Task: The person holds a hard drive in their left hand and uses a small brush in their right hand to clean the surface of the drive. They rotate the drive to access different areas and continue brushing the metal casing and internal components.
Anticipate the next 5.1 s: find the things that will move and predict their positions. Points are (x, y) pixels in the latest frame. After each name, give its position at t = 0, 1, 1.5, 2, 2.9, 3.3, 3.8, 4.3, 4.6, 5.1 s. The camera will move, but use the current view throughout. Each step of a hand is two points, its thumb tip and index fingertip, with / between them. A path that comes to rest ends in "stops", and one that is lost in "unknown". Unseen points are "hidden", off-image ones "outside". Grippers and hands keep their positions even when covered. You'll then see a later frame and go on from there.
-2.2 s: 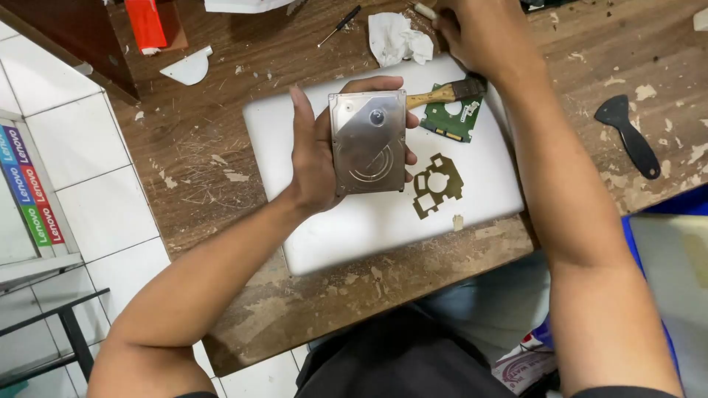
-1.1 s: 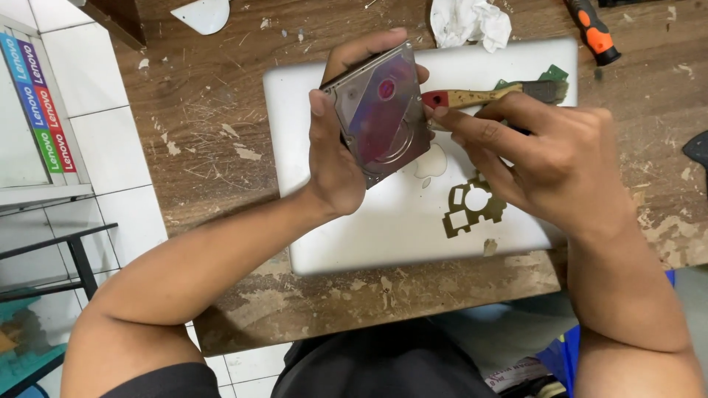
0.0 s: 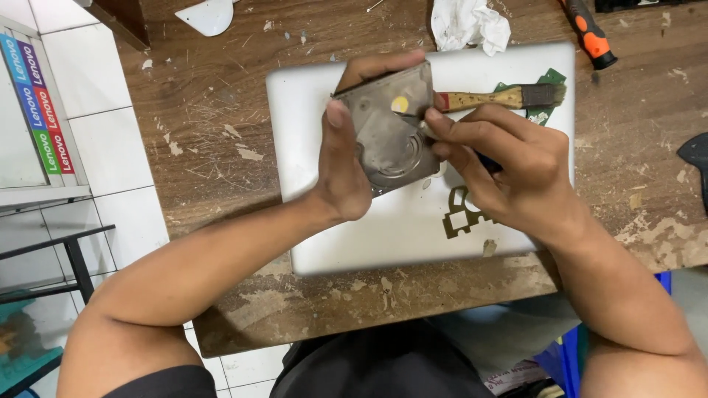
silver hard drive: (387, 128) (383, 117) (385, 117) (387, 116) (382, 105) (389, 113) (385, 111) (392, 117) stops
blue-handled craft knife: (459, 144) (442, 136) (455, 145) (468, 155) (467, 150) (460, 151) (455, 151) (454, 144) (453, 141) (463, 145)
left hand: (334, 109)/(414, 64) (322, 106)/(405, 43) (340, 96)/(413, 46) (342, 95)/(419, 43) (319, 63)/(405, 34) (332, 73)/(417, 47) (333, 76)/(411, 41) (336, 78)/(422, 49) (340, 79)/(424, 51) (338, 75)/(429, 52)
right hand: (435, 140)/(436, 127) (460, 129)/(431, 115) (465, 145)/(416, 121) (440, 140)/(414, 111) (439, 138)/(446, 128) (432, 143)/(445, 139) (428, 144)/(440, 142) (438, 141)/(446, 141) (441, 135)/(448, 140) (435, 136)/(452, 145)

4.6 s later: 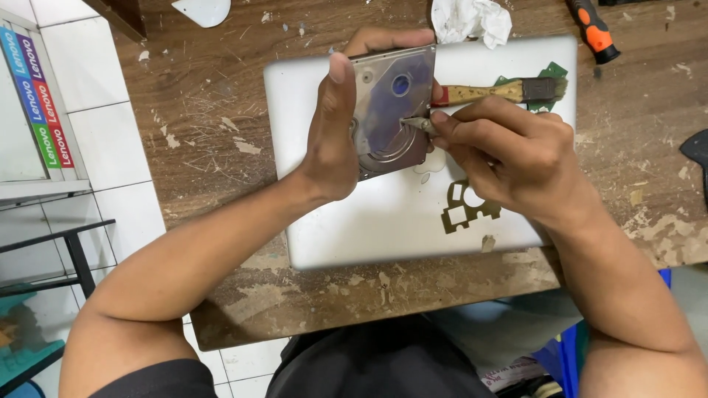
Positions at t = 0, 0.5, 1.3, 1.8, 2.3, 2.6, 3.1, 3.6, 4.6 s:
blue-handled craft knife: (451, 135) (461, 139) (446, 132) (443, 134) (436, 128) (457, 138) (457, 138) (451, 134) (455, 145)
left hand: (335, 69)/(422, 42) (332, 65)/(427, 43) (330, 65)/(412, 37) (339, 77)/(414, 40) (322, 59)/(409, 29) (336, 45)/(418, 38) (367, 45)/(424, 59) (345, 33)/(432, 50) (347, 33)/(428, 64)
right hand: (439, 129)/(446, 135) (433, 130)/(450, 139) (443, 133)/(450, 139) (434, 129)/(445, 137) (434, 132)/(430, 114) (462, 133)/(408, 119) (449, 151)/(410, 125) (440, 143)/(433, 100) (451, 133)/(404, 127)

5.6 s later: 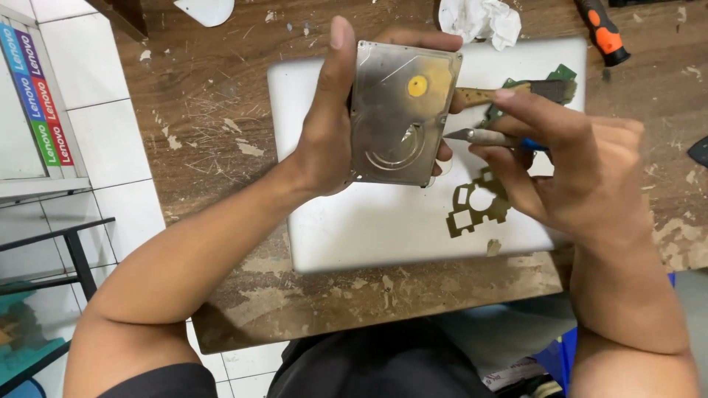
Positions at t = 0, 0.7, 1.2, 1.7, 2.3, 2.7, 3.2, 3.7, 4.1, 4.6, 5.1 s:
silver hard drive: (403, 114) (418, 132) (409, 121) (400, 120) (398, 122) (406, 122) (407, 118) (409, 114) (404, 117) stops
blue-handled craft knife: (509, 140) (502, 134) (463, 138) (461, 145) (483, 151) (479, 149) (475, 144) (475, 148) (465, 139) (474, 147) (451, 137)
left hand: (337, 23)/(455, 49) (368, 69)/(471, 75) (359, 90)/(448, 51) (357, 103)/(431, 51) (349, 109)/(426, 50) (374, 89)/(446, 60) (389, 78)/(453, 71) (376, 55)/(448, 57) (362, 65)/(432, 52) (374, 74)/(439, 60) (370, 57)/(443, 58)
right hand: (477, 139)/(510, 96) (500, 128)/(499, 124) (459, 139)/(464, 126) (450, 141)/(446, 124) (491, 143)/(431, 136) (481, 130)/(430, 137) (488, 145)/(427, 130) (442, 145)/(443, 95) (465, 133)/(428, 114) (482, 142)/(424, 121) (456, 143)/(434, 112)

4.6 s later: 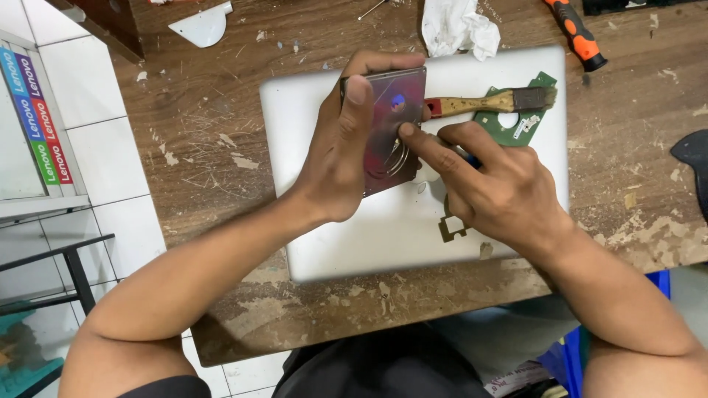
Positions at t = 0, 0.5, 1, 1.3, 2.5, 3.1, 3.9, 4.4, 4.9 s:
silver hard drive: (387, 130) (390, 129) (364, 100) (389, 130) (407, 158) (401, 154) (403, 153) (401, 158) (397, 159)
blue-handled craft knife: (460, 154) (438, 145) (468, 164) (485, 171) stops
left hand: (355, 90)/(420, 73) (351, 74)/(424, 70) (298, 23)/(394, 25) (351, 53)/(434, 71) (383, 100)/(454, 108) (364, 93)/(445, 101) (374, 93)/(442, 100) (378, 99)/(445, 109) (364, 97)/(455, 109)
right hand: (470, 148)/(411, 130) (444, 150)/(420, 121) (443, 171)/(450, 157) (449, 144)/(463, 144) (430, 155)/(441, 153) (438, 141)/(441, 140) (430, 147)/(426, 148) (440, 146)/(431, 147) (450, 146)/(441, 132)

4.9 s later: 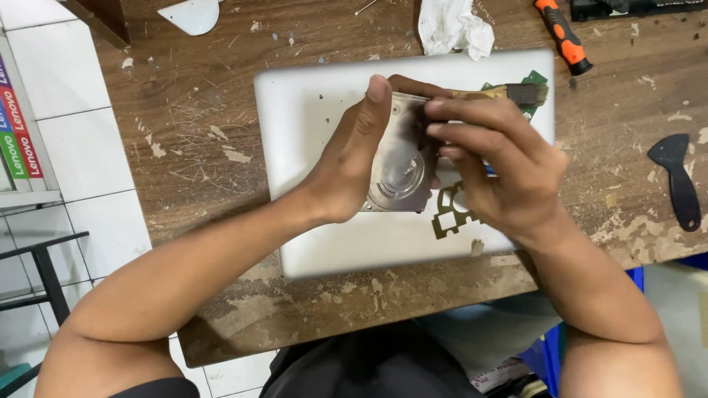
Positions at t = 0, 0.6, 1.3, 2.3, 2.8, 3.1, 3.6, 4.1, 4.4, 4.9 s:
silver hard drive: (398, 153) (407, 161) (401, 182) (399, 183) (401, 183) (400, 183) (412, 162) stops
left hand: (370, 87)/(454, 105) (366, 79)/(439, 86) (407, 80)/(473, 142) (405, 80)/(466, 111) (417, 85)/(398, 176) (422, 88)/(395, 169) (380, 92)/(470, 117) (394, 146)/(469, 113) (395, 161)/(466, 112) (397, 166)/(454, 103)
right hand: (448, 142)/(439, 127) (439, 195)/(453, 167) (424, 195)/(412, 188) (419, 195)/(412, 187) (415, 199)/(417, 192) (414, 198)/(413, 191) (436, 192)/(455, 154) (438, 166)/(438, 166) (436, 165)/(446, 161) (440, 170)/(447, 161)

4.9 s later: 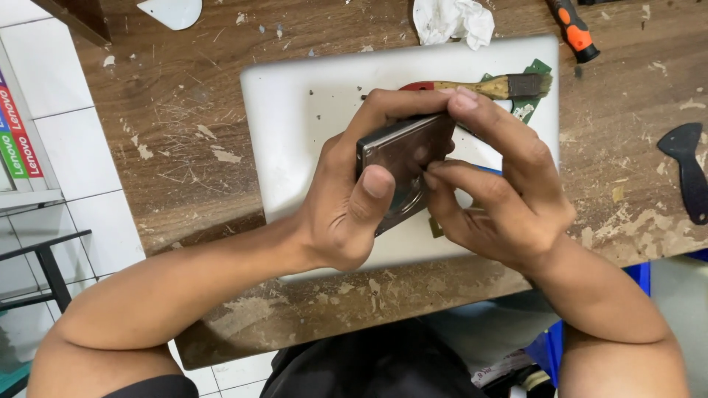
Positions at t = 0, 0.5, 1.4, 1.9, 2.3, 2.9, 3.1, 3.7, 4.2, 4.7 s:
silver hard drive: (404, 170) (403, 179) (399, 158) (403, 152) (405, 152) (399, 150) (397, 149) (398, 144) (395, 144) (401, 147)
left hand: (381, 176)/(447, 102) (365, 174)/(443, 109) (363, 130)/(439, 93) (396, 146)/(439, 101) (402, 147)/(449, 103) (395, 139)/(451, 106) (383, 128)/(448, 106) (397, 135)/(438, 96) (387, 119)/(434, 86) (407, 134)/(444, 102)
right hand: (433, 172)/(442, 162) (447, 170)/(449, 162) (420, 164)/(446, 108) (426, 140)/(434, 146) (438, 138)/(439, 141) (432, 139)/(440, 145) (431, 135)/(441, 139) (428, 134)/(437, 122) (411, 145)/(417, 123) (433, 132)/(431, 133)

